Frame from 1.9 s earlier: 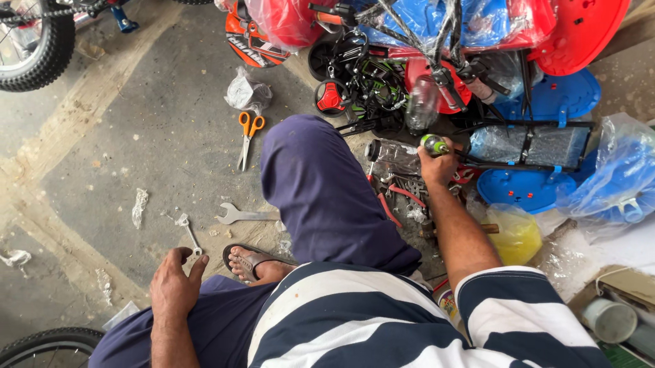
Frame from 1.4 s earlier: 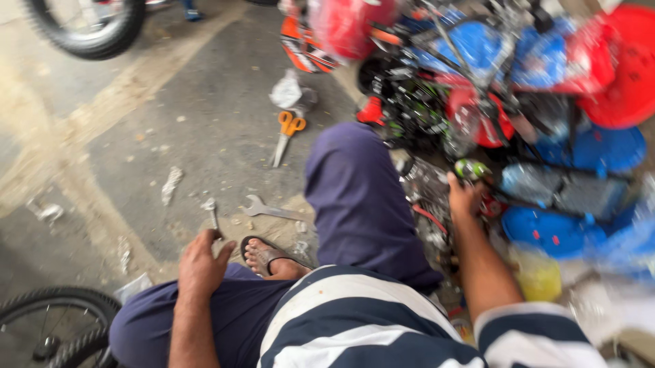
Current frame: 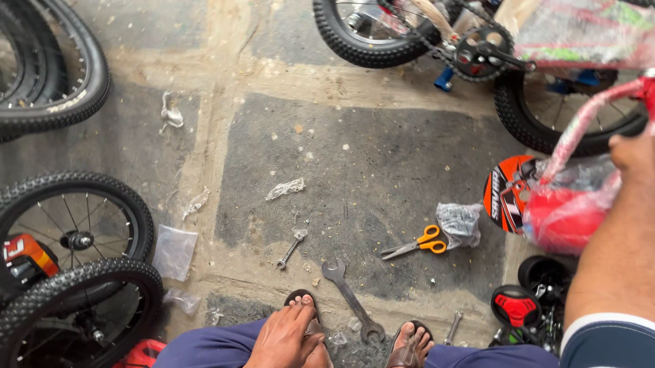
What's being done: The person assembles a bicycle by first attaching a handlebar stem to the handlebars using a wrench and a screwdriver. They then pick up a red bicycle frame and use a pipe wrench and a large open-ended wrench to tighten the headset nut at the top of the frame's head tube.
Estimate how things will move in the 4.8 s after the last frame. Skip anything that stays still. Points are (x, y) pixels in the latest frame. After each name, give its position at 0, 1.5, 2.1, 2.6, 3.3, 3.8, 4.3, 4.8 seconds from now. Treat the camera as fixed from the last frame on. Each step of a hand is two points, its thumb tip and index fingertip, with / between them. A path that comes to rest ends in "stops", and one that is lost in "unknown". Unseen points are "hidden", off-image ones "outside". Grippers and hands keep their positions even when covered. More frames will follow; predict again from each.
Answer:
red and white bicycle frame with fork and rear wheel: (573, 41) (296, 287) (378, 285) (283, 282) outside outside (214, 339) (264, 239)
left hand: (319, 337)/(309, 300) outside/(366, 333) outside outside outside outside outside (345, 358)/(340, 328)
right hand: (603, 138)/(648, 125) outside/(345, 330) (410, 345)/(435, 286) outside/(374, 302) outside outside outside (387, 336)/(383, 329)

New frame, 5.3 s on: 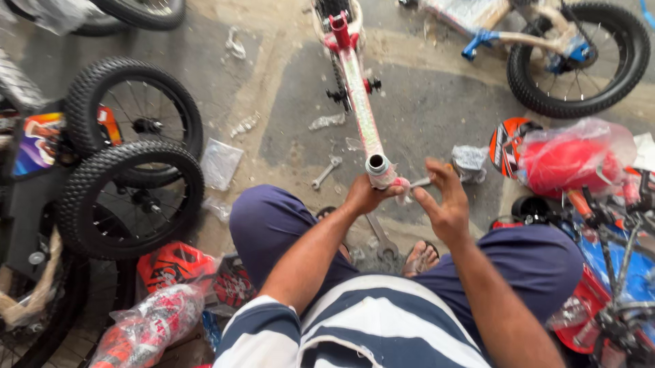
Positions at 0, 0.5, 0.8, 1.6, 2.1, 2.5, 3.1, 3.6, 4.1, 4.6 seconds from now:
red and white bicycle frame with fork and rear wheel: (358, 97) (364, 101) (371, 103) (383, 101) stops
red pipe wrench pliers: hidden hidden hidden hidden outside (538, 365) outside outside (513, 206) (476, 191)
left hand: (402, 190)/(394, 178) (387, 192)/(379, 184) (386, 195)/(382, 184) (360, 195)/(359, 180) (359, 190)/(356, 170) (340, 187)/(333, 168) (346, 189)/(339, 170) (419, 227)/(417, 210) (468, 234)/(475, 208) (451, 215)/(457, 204)
right hand: (416, 193)/(429, 167) (374, 189)/(380, 161) (372, 198)/(379, 160) (602, 281)/(621, 282) (448, 330)/(453, 328) (518, 337)/(526, 331) (548, 327)/(549, 322) outside (517, 232)/(520, 221) (470, 228)/(465, 204)

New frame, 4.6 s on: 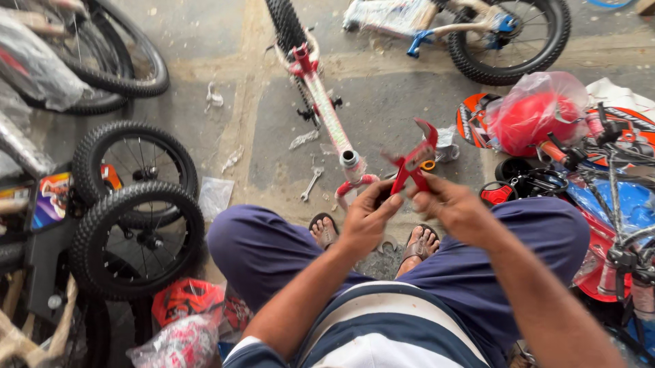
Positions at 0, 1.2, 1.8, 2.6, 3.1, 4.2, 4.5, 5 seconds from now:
red and white bicycle frame with fork and rear wheel: (325, 110) (312, 115) (313, 115) (318, 114) (316, 114) (317, 116) (317, 116) (309, 111)
red pipe wrench pliers: (413, 169) (378, 158) (381, 159) (382, 162) (378, 159) (378, 156) (380, 159) (388, 168)
left hand: (396, 197)/(401, 186) (363, 190)/(351, 185) (362, 191)/(351, 185) (361, 187)/(345, 178) (360, 189)/(343, 182) (360, 191)/(344, 182) (361, 190)/(343, 183) (328, 171)/(321, 158)
right hand: (416, 203)/(409, 184) (403, 162)/(391, 131) (399, 160)/(404, 137) (404, 170)/(415, 156) (401, 161)/(414, 146) (405, 156)/(406, 134) (403, 155)/(412, 142) (385, 188)/(394, 187)

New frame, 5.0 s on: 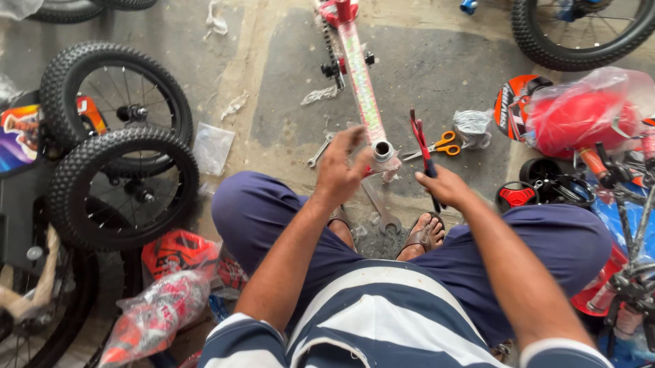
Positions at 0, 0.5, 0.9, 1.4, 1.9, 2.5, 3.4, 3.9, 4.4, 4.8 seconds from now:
red and white bicycle frame with fork and rear wheel: (360, 80) (353, 71) (347, 85) (354, 82) (359, 79) (363, 76) (355, 78) (355, 83) stops
red pipe wrench pliers: (425, 155) (404, 172) (406, 174) (419, 163) (415, 166) stops
large silver open-ended wrench: (377, 202) (377, 202) (377, 202) (377, 202) (377, 202) (388, 210) (405, 222) (360, 221) (400, 224) (440, 160)
left hand: (369, 155)/(362, 137) (382, 153)/(375, 133) (398, 162)/(380, 146) (404, 161)/(393, 152) (415, 165)/(395, 155) (410, 163)/(398, 158) (410, 160)/(394, 155) (411, 162)/(395, 159) (409, 166)/(395, 159) (403, 167)/(401, 155)
right hand: (417, 176)/(425, 175) (394, 191)/(412, 186) (403, 189)/(407, 189) (413, 185)/(412, 187) (402, 204)/(409, 200) (373, 187)/(374, 171) (399, 218)/(391, 217) (361, 222)/(356, 213) (389, 223)/(381, 214) (449, 178)/(438, 158)

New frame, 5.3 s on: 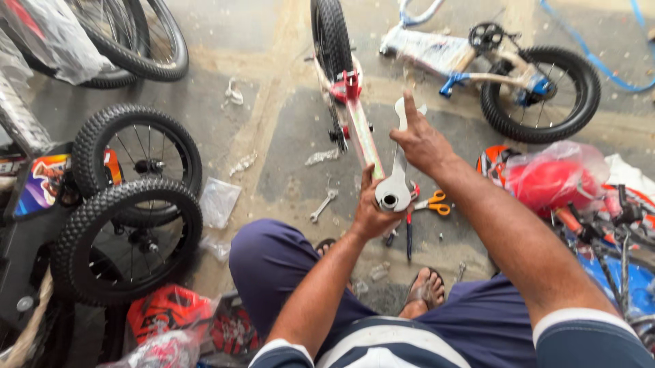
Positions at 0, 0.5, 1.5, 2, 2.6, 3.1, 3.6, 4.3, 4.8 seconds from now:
red and white bicycle frame with fork and rear wheel: (360, 133) (361, 141) (368, 136) (362, 138) (363, 136) (375, 134) (374, 139) stops
large silver open-ended wrench: (401, 153) (391, 161) (439, 259) (395, 164) (498, 219) (466, 211) (483, 204) (492, 221) (468, 224)
left hand: (411, 211)/(406, 190) (411, 215)/(405, 199) (418, 217)/(406, 209) (416, 221)/(404, 198) (414, 215)/(400, 207) (407, 212)/(401, 195) (401, 219)/(396, 198) (414, 209)/(397, 196) (406, 217)/(394, 192)
right hand: (404, 138)/(392, 135) (377, 144)/(397, 102) (458, 291)/(442, 280) (381, 129)/(381, 130) (535, 213)/(512, 211) (481, 198)/(471, 202) (506, 190)/(489, 191) (533, 211)/(508, 207) (506, 217)/(482, 209)

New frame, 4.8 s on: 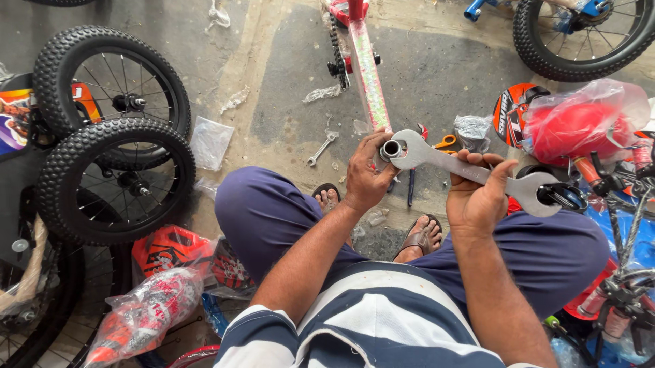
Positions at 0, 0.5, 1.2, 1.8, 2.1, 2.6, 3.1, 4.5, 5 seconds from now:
red and white bicycle frame with fork and rear wheel: (367, 72) (364, 72) (374, 69) (370, 73) (373, 79) (371, 76) (377, 71) (386, 73) (379, 70)
large silver open-ended wrench: (471, 172) (438, 104) (434, 205) (430, 101) (343, 172) (504, 183) (489, 178) (407, 192) (409, 208)
left hand: (403, 163)/(392, 135) (406, 166)/(369, 123) (413, 160)/(382, 113) (412, 169)/(376, 121) (386, 155)/(373, 121) (406, 162)/(402, 138) (407, 159)/(401, 139) (408, 157)/(396, 138) (411, 167)/(381, 124)
right hand: (515, 164)/(489, 156) (454, 65)/(441, 74) (408, 221)/(415, 207) (433, 85)/(429, 80) (338, 185)/(338, 173) (516, 162)/(495, 167) (489, 159)/(470, 166) (407, 173)/(419, 165) (385, 159)/(402, 138)

